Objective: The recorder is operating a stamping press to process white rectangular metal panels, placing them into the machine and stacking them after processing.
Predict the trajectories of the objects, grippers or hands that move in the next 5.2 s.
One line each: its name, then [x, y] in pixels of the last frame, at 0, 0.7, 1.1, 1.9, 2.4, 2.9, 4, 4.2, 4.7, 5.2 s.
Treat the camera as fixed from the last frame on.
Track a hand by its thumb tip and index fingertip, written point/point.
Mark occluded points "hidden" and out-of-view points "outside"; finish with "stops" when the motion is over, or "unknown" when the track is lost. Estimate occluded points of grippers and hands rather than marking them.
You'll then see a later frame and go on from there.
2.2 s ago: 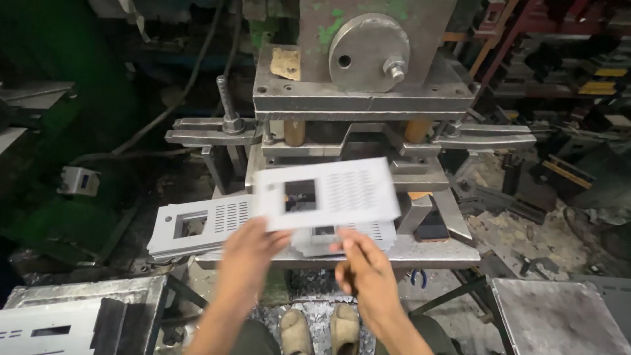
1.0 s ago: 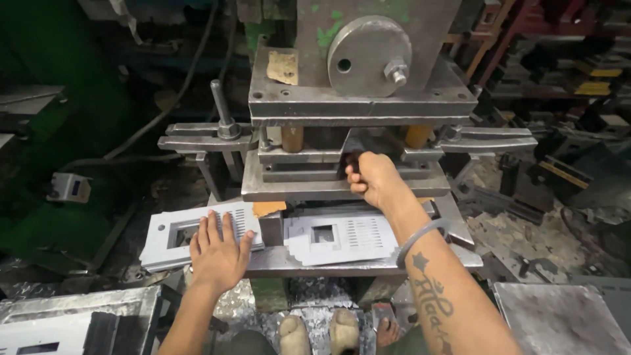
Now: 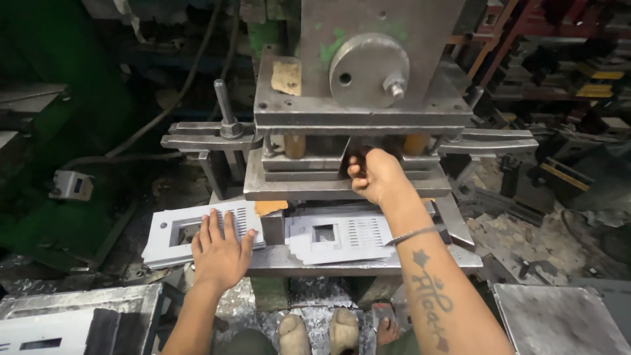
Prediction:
white slotted metal panel: [359, 150] [342, 238] [342, 238] [342, 238] [342, 238] [342, 238] [342, 238] [342, 238] hidden hidden
white slotted metal panel: [201, 230] [182, 237] [223, 222] [367, 145] [367, 145] [367, 146] [364, 151] [365, 148] [357, 237] [348, 242]
white slotted metal panel: hidden [217, 241] [217, 241] [217, 241] [217, 241] [217, 241] [217, 241] [217, 241] [227, 242] [161, 244]
left hand: [250, 232]/[224, 213] [133, 260]/[130, 260] [144, 254]/[166, 250] [235, 200]/[246, 196] [244, 235]/[226, 212] [243, 233]/[226, 210] [244, 232]/[226, 210] [243, 233]/[225, 211] [192, 221]/[167, 199] [80, 254]/[86, 257]
right hand: [360, 153]/[356, 155] [361, 255]/[352, 264] [356, 270]/[347, 283] [362, 160]/[355, 169] [368, 163]/[361, 159] [362, 163]/[354, 163] [366, 165]/[355, 161] [365, 157]/[358, 157] [379, 261]/[369, 269] [370, 257]/[360, 272]

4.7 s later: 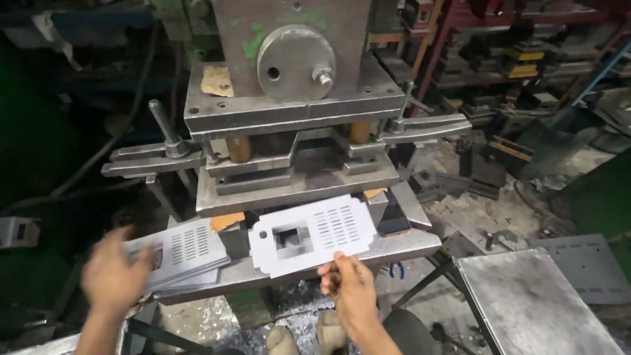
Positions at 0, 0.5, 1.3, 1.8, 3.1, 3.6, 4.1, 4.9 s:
white slotted metal panel: [168, 253] [111, 270] [302, 205] [319, 144] [318, 149] [318, 149] [318, 152] [303, 235]
white slotted metal panel: hidden [163, 256] [163, 256] [163, 256] [163, 256] [163, 256] [167, 257] [131, 246]
left hand: [151, 246]/[121, 229] [29, 301]/[38, 303] [243, 229]/[263, 228] [203, 212]/[217, 208] [205, 256]/[178, 238] [157, 254]/[126, 240] [98, 293]/[99, 294] [46, 300]/[65, 294]
right hand: [340, 254]/[333, 263] [331, 252]/[325, 268] [319, 249]/[310, 237] [307, 157]/[304, 170] [315, 166]/[309, 163] [312, 164]/[308, 164] [316, 163]/[308, 161] [332, 248]/[327, 263]

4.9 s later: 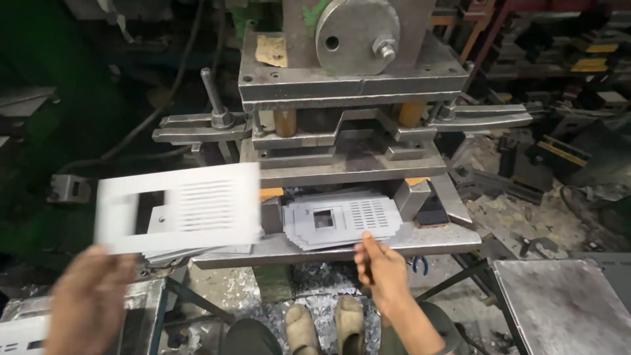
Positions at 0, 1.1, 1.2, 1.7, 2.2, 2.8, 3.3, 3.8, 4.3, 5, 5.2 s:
white slotted metal panel: [179, 209] [361, 130] [362, 130] [362, 131] [361, 130] [361, 135] [342, 154] [340, 220] stops
white slotted metal panel: hidden [203, 220] [203, 220] [203, 220] [203, 220] [203, 220] [203, 220] [200, 224] [196, 188] [247, 274] [295, 253]
left hand: [102, 249]/[117, 245] [246, 202]/[254, 198] [227, 200]/[233, 196] [226, 231]/[200, 215] [225, 230]/[198, 214] [224, 229]/[197, 214] [225, 241]/[193, 214] [172, 251]/[168, 230] [173, 211]/[169, 206] [222, 282]/[221, 263] [293, 292]/[299, 273]
right hand: [366, 236]/[359, 251] [354, 145]/[349, 142] [353, 144]/[350, 144] [359, 146]/[354, 143] [354, 142]/[350, 144] [355, 145]/[350, 144] [360, 153]/[357, 163] [370, 243]/[366, 245] [372, 262]/[363, 276] [309, 301]/[299, 320] [329, 265]/[307, 267]

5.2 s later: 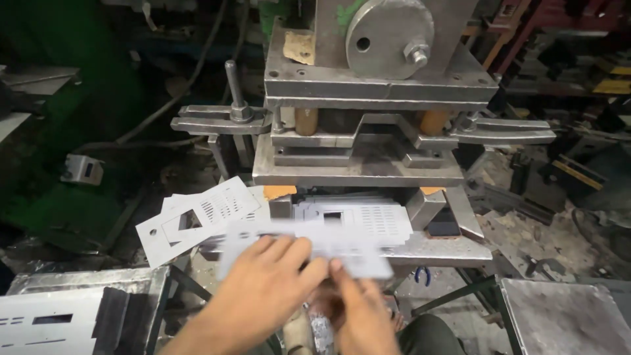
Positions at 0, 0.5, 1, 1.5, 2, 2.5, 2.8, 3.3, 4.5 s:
white slotted metal panel: [306, 248] [364, 153] [376, 133] [374, 131] [373, 128] [374, 131] [373, 135] [358, 154] [351, 211]
white slotted metal panel: [197, 220] [197, 220] [197, 220] [197, 220] [197, 220] [197, 220] [197, 220] [197, 220] [365, 215]
left hand: [303, 288]/[310, 268] [247, 215]/[229, 195] [258, 261]/[225, 207] [259, 261]/[225, 207] [259, 259]/[225, 206] [259, 259]/[226, 205] [259, 259]/[225, 205] [241, 260]/[222, 212] [308, 273]/[301, 237]
right hand: [339, 263]/[315, 264] [390, 156]/[380, 156] [373, 147]/[362, 146] [375, 147]/[369, 140] [376, 146]/[368, 139] [368, 145]/[362, 144] [369, 145]/[364, 142] [377, 156]/[371, 171] [425, 242]/[416, 236]

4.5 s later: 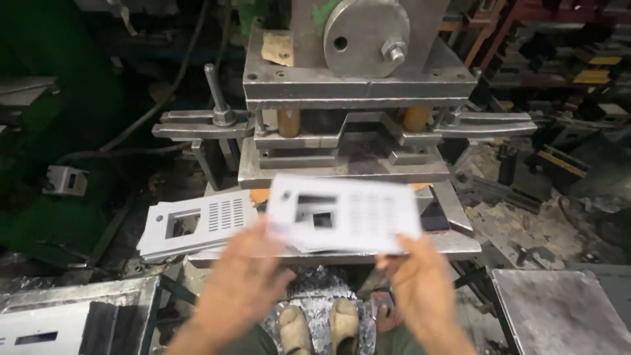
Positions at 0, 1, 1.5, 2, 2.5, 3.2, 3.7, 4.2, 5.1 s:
white slotted metal panel: [342, 213] [353, 123] [355, 126] [354, 123] [353, 127] [336, 183] [330, 217] stops
white slotted metal panel: [199, 221] [199, 221] [199, 221] [199, 221] [199, 221] [199, 221] [198, 218] [180, 219] [185, 228]
left hand: [289, 275]/[279, 239] [244, 249]/[205, 205] [246, 248]/[206, 203] [246, 247]/[206, 203] [246, 245]/[206, 202] [224, 232]/[203, 209] [135, 244]/[136, 248] [116, 243]/[122, 250] [125, 264]/[138, 275]
right hand: [404, 236]/[396, 231] [345, 137]/[335, 147] [355, 142]/[348, 137] [351, 143]/[343, 137] [351, 144]/[344, 138] [362, 209]/[357, 216] [358, 236]/[353, 251] [356, 256]/[351, 271] [339, 264]/[335, 280]

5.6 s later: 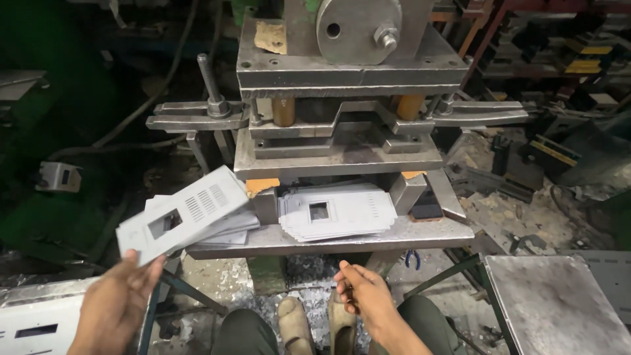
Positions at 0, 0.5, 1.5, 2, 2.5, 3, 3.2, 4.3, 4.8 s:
white slotted metal panel: [183, 214] [157, 236] [353, 121] [354, 123] [355, 122] [353, 124] [348, 169] [339, 205] [339, 205]
white slotted metal panel: hidden [188, 218] [188, 218] [188, 218] [188, 218] [190, 219] [155, 244] [357, 123] [357, 130]
left hand: [133, 259]/[145, 260] [99, 288]/[109, 290] [215, 193]/[224, 191] [235, 238]/[206, 204] [226, 234]/[202, 209] [158, 263]/[168, 260] [109, 293]/[124, 292] [282, 187]/[300, 187] unknown
right hand: [343, 264]/[340, 281] [346, 262]/[341, 280] [348, 137]/[342, 137] [352, 138]/[347, 136] [349, 133]/[348, 136] [354, 127]/[349, 128] [376, 189]/[369, 195] [349, 140]/[341, 140] [357, 148]/[349, 141]

